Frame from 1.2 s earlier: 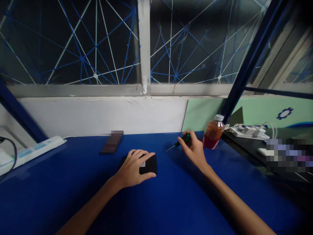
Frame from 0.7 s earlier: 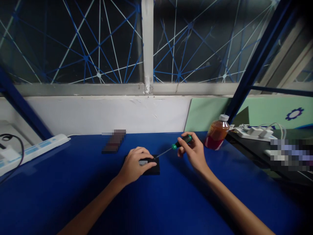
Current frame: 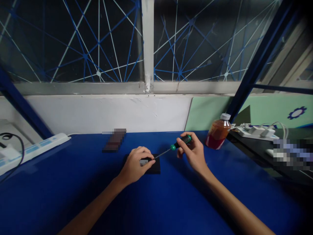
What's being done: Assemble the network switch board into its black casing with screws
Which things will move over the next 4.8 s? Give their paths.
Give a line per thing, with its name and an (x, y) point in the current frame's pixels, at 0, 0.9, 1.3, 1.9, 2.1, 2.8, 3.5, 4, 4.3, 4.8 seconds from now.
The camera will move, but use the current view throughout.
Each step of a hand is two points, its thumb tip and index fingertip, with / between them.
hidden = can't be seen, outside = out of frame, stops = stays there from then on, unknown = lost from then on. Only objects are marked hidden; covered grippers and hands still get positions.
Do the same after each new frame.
black network switch casing: (144, 164) (144, 164) (144, 164) (143, 164) (143, 164) (142, 153) stops
green and black screwdriver: (175, 147) (175, 146) (176, 146) (179, 143) (180, 143) (183, 141) (179, 144) stops
left hand: (153, 161)/(154, 161) (153, 159)/(155, 160) (154, 158)/(155, 160) (159, 174)/(161, 154) (159, 173)/(161, 154) (153, 159)/(152, 141) (153, 159)/(153, 143) (153, 160)/(154, 144) stops
right hand: (179, 140)/(183, 137) (178, 141)/(182, 137) (178, 141)/(182, 136) (182, 137)/(186, 135) (182, 137)/(187, 135) (188, 134)/(193, 131) (183, 138)/(188, 134) (182, 140)/(187, 134) (186, 139)/(188, 133) (187, 138)/(188, 131)

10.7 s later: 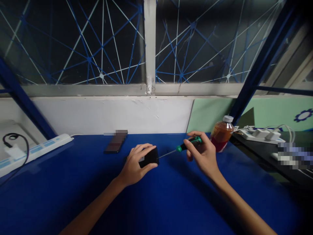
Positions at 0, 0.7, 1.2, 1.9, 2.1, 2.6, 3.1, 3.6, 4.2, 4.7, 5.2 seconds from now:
black network switch casing: (145, 157) (144, 158) (143, 157) (144, 157) (144, 157) (144, 157) (144, 157) (144, 157) (143, 167) stops
green and black screwdriver: (181, 148) (181, 148) (179, 147) (180, 148) (181, 148) (180, 148) (179, 147) (180, 147) (188, 141) (184, 145) (184, 144)
left hand: (156, 164)/(156, 148) (155, 163)/(156, 148) (155, 162)/(156, 147) (155, 163)/(156, 148) (155, 163)/(156, 148) (155, 162)/(156, 149) (155, 162)/(156, 148) (155, 162)/(156, 148) (159, 174)/(161, 155) (158, 177)/(162, 156) (152, 173)/(158, 159)
right hand: (185, 141)/(188, 136) (186, 140)/(187, 134) (187, 139)/(188, 134) (187, 140)/(187, 134) (184, 141)/(187, 134) (185, 141)/(187, 134) (184, 141)/(187, 134) (185, 142)/(187, 133) (191, 135)/(194, 132) (186, 139)/(188, 137) (185, 139)/(188, 137)

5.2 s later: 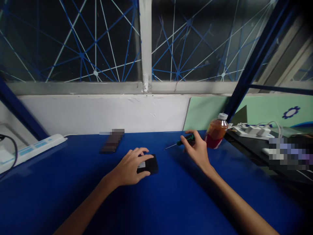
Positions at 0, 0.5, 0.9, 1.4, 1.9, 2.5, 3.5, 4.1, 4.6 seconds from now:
green and black screwdriver: (180, 142) (180, 142) (181, 142) (181, 142) (181, 141) (179, 143) (172, 147) (180, 147) (180, 142)
left hand: (149, 171)/(155, 157) (154, 171)/(158, 158) (152, 166)/(157, 155) (148, 160)/(151, 152) (144, 154)/(141, 151) (150, 156)/(146, 156) (154, 159)/(155, 160) (154, 190)/(159, 156) (152, 171)/(154, 146)
right hand: (182, 137)/(185, 134) (182, 136)/(185, 134) (183, 136)/(185, 133) (183, 136)/(185, 133) (184, 135)/(186, 133) (181, 136)/(184, 133) (175, 141)/(177, 137) (182, 138)/(185, 134) (184, 135)/(187, 132)

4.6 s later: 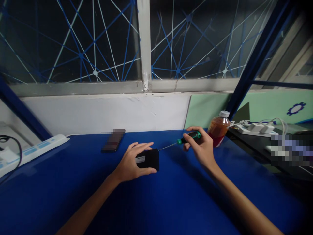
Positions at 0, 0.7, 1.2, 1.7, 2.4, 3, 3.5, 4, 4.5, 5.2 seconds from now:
right hand: (185, 134)/(188, 131) (184, 136)/(187, 131) (185, 136)/(187, 130) (186, 134)/(186, 129) (186, 132)/(187, 130) (186, 132)/(186, 132) (188, 131)/(185, 131) (186, 135)/(185, 129) (182, 136)/(183, 137) (185, 135)/(184, 131)

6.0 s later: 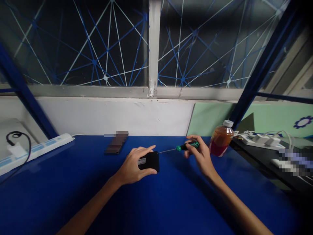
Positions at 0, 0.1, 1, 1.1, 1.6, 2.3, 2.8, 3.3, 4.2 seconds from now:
black network switch casing: (144, 162) (144, 162) (145, 164) (145, 164) (145, 163) (145, 163) (146, 162) (146, 164) (142, 168)
left hand: (155, 171)/(156, 146) (155, 172)/(157, 147) (158, 175)/(159, 149) (158, 175)/(159, 150) (158, 173)/(158, 149) (157, 173)/(158, 149) (158, 173)/(159, 150) (159, 175)/(159, 152) (159, 178)/(162, 157)
right hand: (187, 143)/(188, 139) (187, 143)/(189, 139) (186, 144)/(190, 137) (185, 143)/(189, 138) (185, 143)/(188, 141) (184, 146)/(189, 137) (184, 145)/(188, 138) (183, 144)/(188, 140) (181, 145)/(186, 143)

